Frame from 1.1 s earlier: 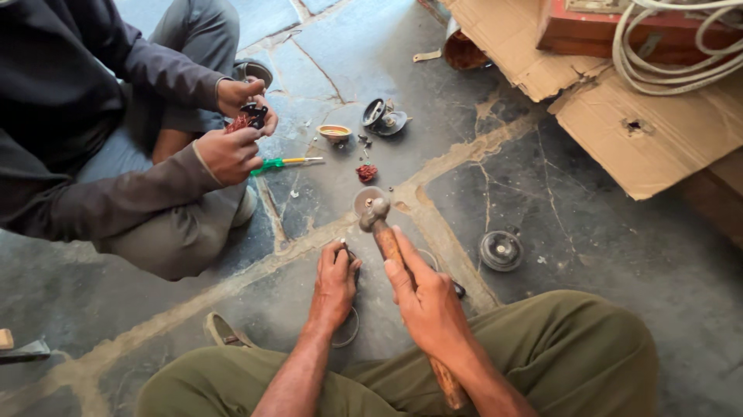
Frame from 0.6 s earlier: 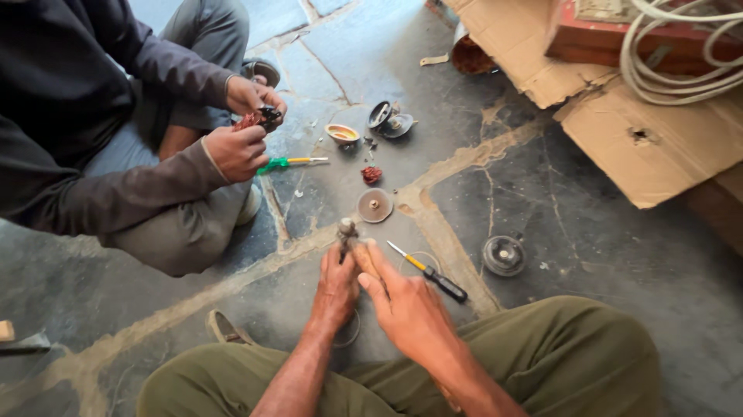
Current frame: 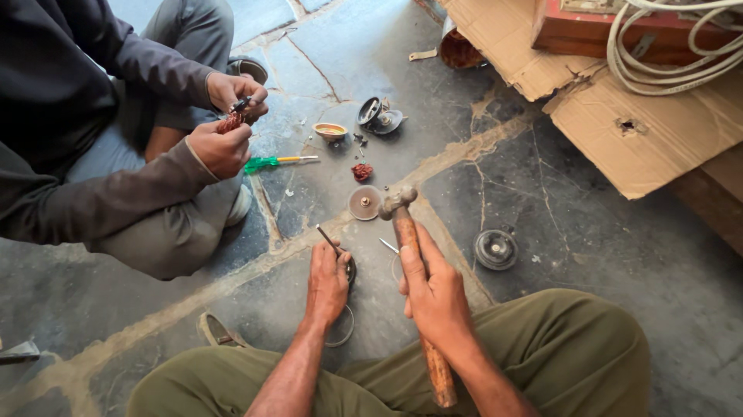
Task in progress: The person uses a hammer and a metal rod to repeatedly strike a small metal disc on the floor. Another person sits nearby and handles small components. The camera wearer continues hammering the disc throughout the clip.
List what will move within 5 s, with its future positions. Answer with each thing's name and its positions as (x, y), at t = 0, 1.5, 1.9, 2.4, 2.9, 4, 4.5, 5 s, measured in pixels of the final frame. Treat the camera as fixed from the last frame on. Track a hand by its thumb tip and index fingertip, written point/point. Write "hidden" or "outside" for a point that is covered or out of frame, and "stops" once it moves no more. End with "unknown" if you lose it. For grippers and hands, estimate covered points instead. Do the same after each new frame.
wooden-handled ball-peen hammer: (417, 271) (413, 275) (410, 277) (406, 275) (405, 267) (408, 261) (431, 250) (431, 242)
metal rod with dark round base: (338, 250) (342, 251) (339, 249) (347, 255) (350, 256) (363, 254) (363, 242) (367, 244)
left hand: (345, 255)/(341, 248) (349, 257)/(343, 249) (347, 256)/(342, 250) (355, 261)/(346, 253) (358, 263)/(350, 251) (369, 260)/(362, 248) (370, 256)/(365, 252) (373, 254)/(369, 253)
right hand: (405, 248)/(406, 218) (402, 253)/(400, 227) (398, 253)/(398, 227) (393, 259)/(400, 229) (398, 277)/(416, 225) (395, 263)/(402, 229) (423, 244)/(424, 217) (419, 243)/(423, 213)

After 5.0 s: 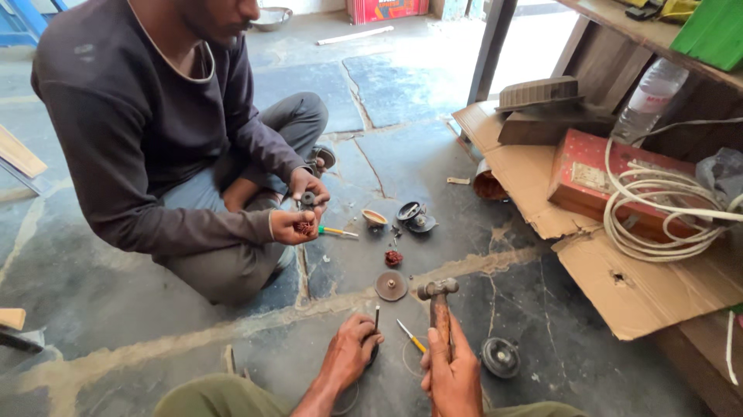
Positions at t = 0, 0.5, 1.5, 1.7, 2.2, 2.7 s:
wooden-handled ball-peen hammer: (441, 336) (443, 339) (438, 343) (438, 344) (416, 350) (394, 367)
metal rod with dark round base: (376, 326) (379, 325) (375, 325) (373, 329) (382, 337) (390, 336)
right hand: (431, 334)/(438, 309) (434, 336)/(440, 310) (427, 334)/(438, 312) (428, 335)/(434, 312) (406, 349)/(419, 319) (415, 352)/(393, 342)

